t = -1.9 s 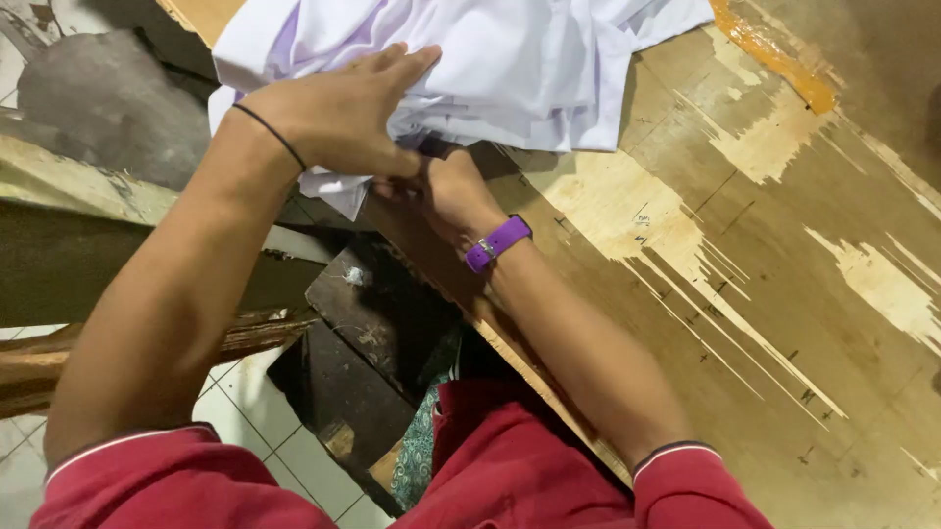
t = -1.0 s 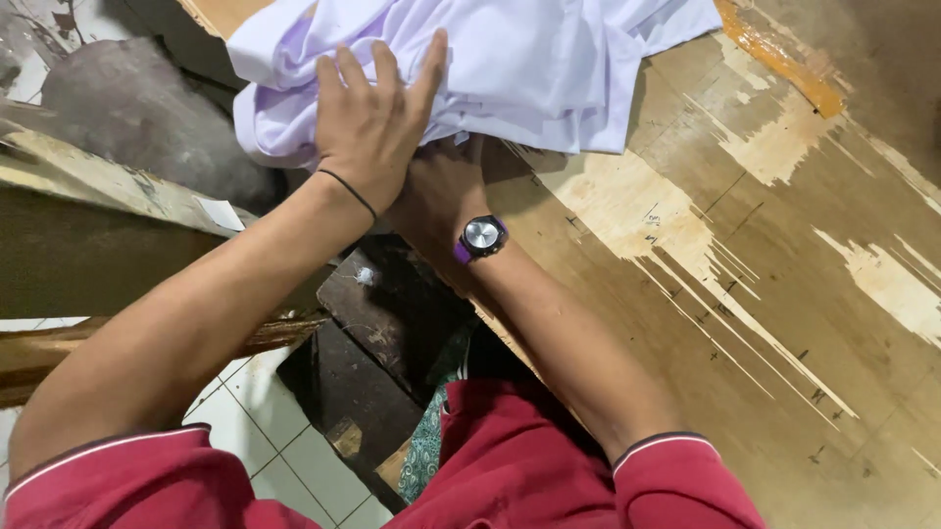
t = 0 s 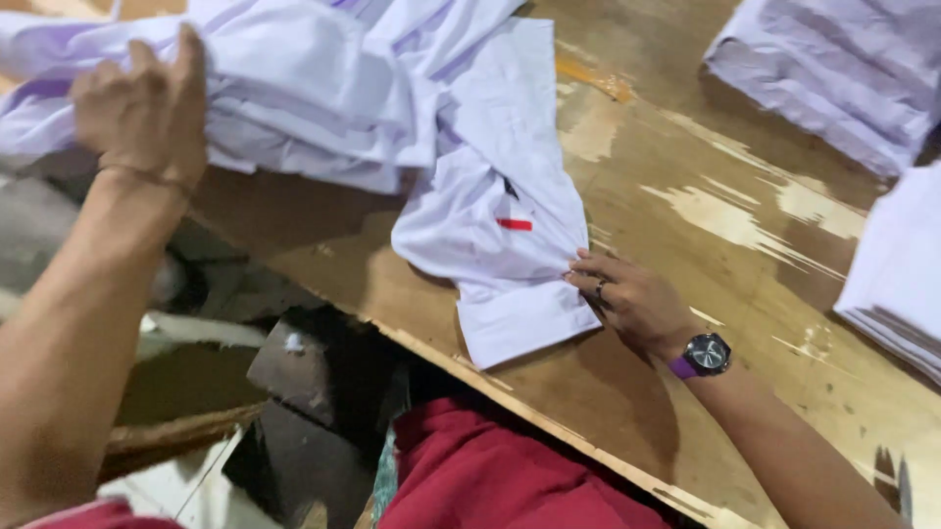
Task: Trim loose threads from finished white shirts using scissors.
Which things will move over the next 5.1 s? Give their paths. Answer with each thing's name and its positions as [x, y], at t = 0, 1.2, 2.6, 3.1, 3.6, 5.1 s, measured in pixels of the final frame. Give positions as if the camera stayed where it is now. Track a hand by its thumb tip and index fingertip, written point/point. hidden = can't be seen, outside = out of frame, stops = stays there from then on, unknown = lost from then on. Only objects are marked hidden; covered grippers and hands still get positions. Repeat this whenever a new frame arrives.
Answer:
white shirt with red patch: [493, 198] [673, 269] [618, 247] [631, 285] [635, 296] [643, 289]
loose pile of white shirts: [235, 88] [388, 66] stops
left hand: [180, 77]/[186, 27] [560, 199]/[592, 144] [533, 198]/[531, 182] [578, 355]/[550, 345] [599, 217]/[606, 210] [570, 125]/[583, 120]
right hand: [582, 297]/[565, 280] [738, 426]/[783, 399] [723, 317]/[739, 307] [699, 189]/[713, 201] [631, 182]/[663, 172] [848, 234]/[844, 225]

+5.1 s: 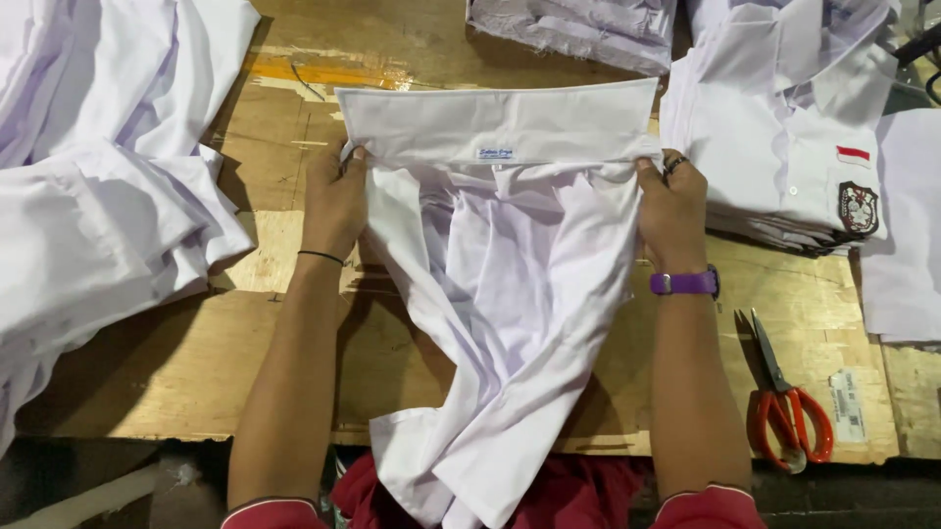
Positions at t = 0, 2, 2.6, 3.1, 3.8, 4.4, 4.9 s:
white shirt with red patch: [500, 279] hidden [489, 219] [487, 226] [490, 231] [490, 232] [480, 235]

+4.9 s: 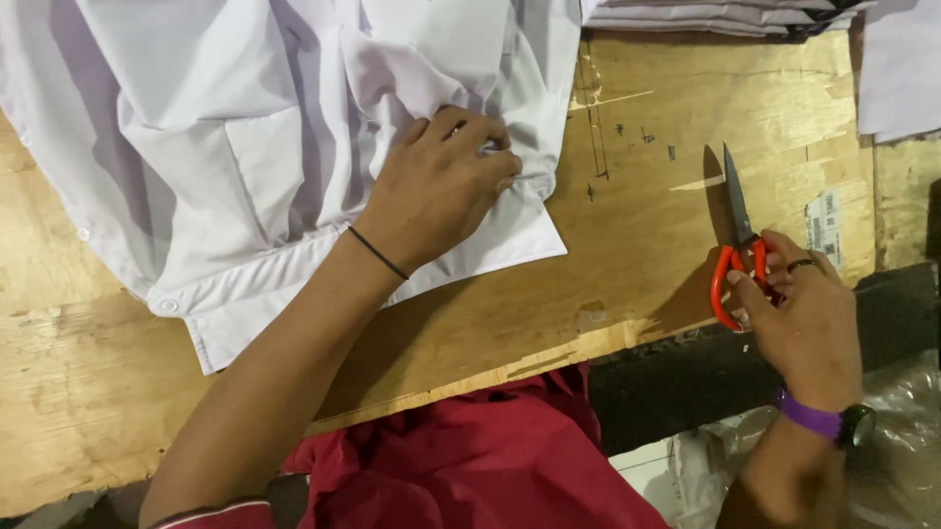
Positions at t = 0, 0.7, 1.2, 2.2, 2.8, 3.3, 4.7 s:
orange-handled scissors: [745, 242] [597, 265] [597, 256] [593, 254] [594, 260] [592, 256] [596, 272]
right hand: [738, 279]/[763, 237] [607, 297]/[622, 247] [604, 284]/[623, 240] [599, 280]/[622, 238] [596, 288]/[621, 243] [591, 284]/[616, 240] [595, 297]/[623, 253]

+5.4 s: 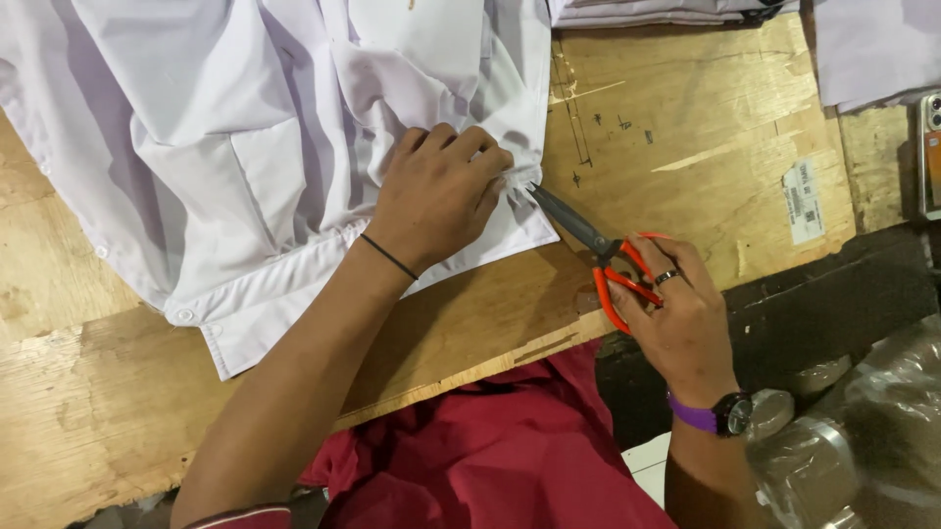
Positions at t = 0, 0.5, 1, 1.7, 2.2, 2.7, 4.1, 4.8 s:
white shirt with red patch: [291, 150] [296, 146] [304, 140] [306, 137] [293, 142] stops
orange-handled scissors: [606, 251] [608, 254] [618, 259] [595, 248] [580, 242] stops
left hand: [498, 179]/[494, 169] [500, 168]/[496, 170] [515, 192]/[526, 173] [479, 169]/[491, 160] [473, 181]/[482, 178] [486, 173]/[477, 179] [481, 174]/[477, 172] [477, 173]/[477, 167]
right hand: [609, 279]/[633, 232] [608, 280]/[632, 234] [617, 285]/[642, 240] [598, 273]/[619, 228] [583, 269]/[605, 226] [585, 268]/[604, 224] [581, 267]/[601, 224] [580, 271]/[597, 227]

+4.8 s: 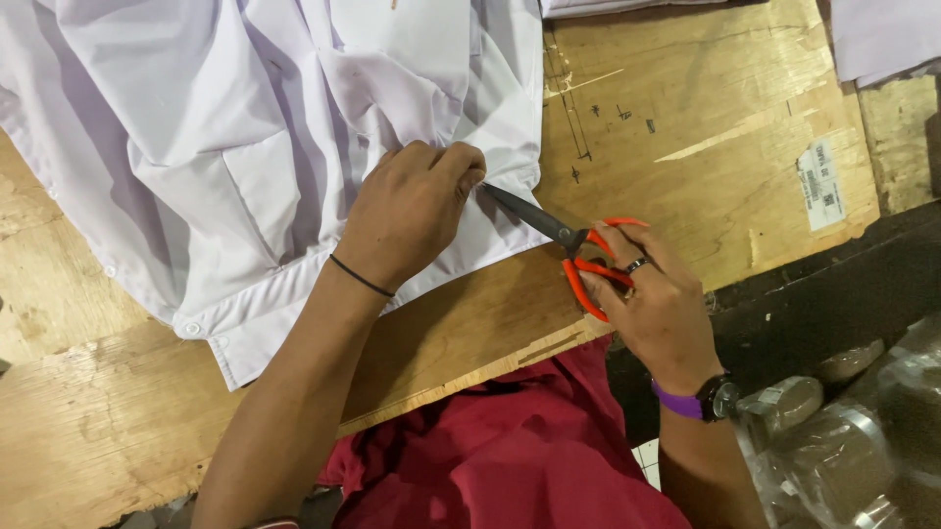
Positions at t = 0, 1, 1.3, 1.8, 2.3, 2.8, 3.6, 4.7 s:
orange-handled scissors: [573, 241] [630, 248] [593, 251] [567, 241] [554, 232] [552, 231] [554, 235] [581, 248]
left hand: [470, 174]/[471, 168] [499, 250]/[516, 213] [463, 194]/[463, 184] [452, 181]/[449, 185] [451, 178]/[447, 185] [448, 179]/[450, 184] [448, 178]/[447, 183] [453, 197]/[457, 196]
right hand: [581, 269]/[597, 224] [638, 276]/[654, 229] [607, 279]/[616, 233] [586, 269]/[588, 223] [567, 259]/[573, 214] [569, 259]/[573, 211] [570, 262]/[573, 215] [597, 277]/[601, 229]

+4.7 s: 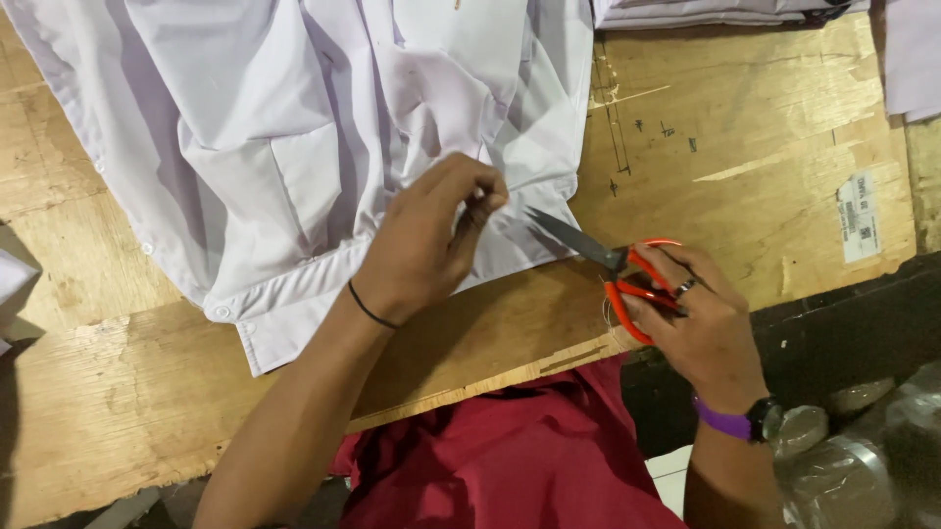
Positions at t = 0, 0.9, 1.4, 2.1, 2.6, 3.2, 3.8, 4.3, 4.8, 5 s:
white shirt with red patch: [331, 150] [276, 205] [295, 223] [307, 237] [304, 241] [304, 243] [303, 244] [303, 244] [298, 252] [294, 258]
orange-handled scissors: [616, 262] [636, 280] [577, 309] [554, 294] [553, 290] [551, 291] [552, 293] [551, 294] [577, 300] [591, 305]
left hand: [498, 202]/[503, 202] [446, 306]/[442, 285] [422, 295]/[438, 293] [436, 291]/[435, 301] [435, 290]/[434, 301] [438, 288]/[432, 298] [433, 288]/[431, 299] [434, 289]/[433, 299] [440, 303]/[440, 310] [443, 307]/[441, 314]
right hand: [629, 292]/[639, 244] [648, 307]/[660, 263] [600, 333]/[589, 286] [579, 314]/[563, 270] [582, 309]/[565, 268] [580, 308]/[561, 268] [576, 309]/[560, 269] [577, 308]/[560, 270] [600, 318]/[588, 279] [611, 324]/[604, 283]

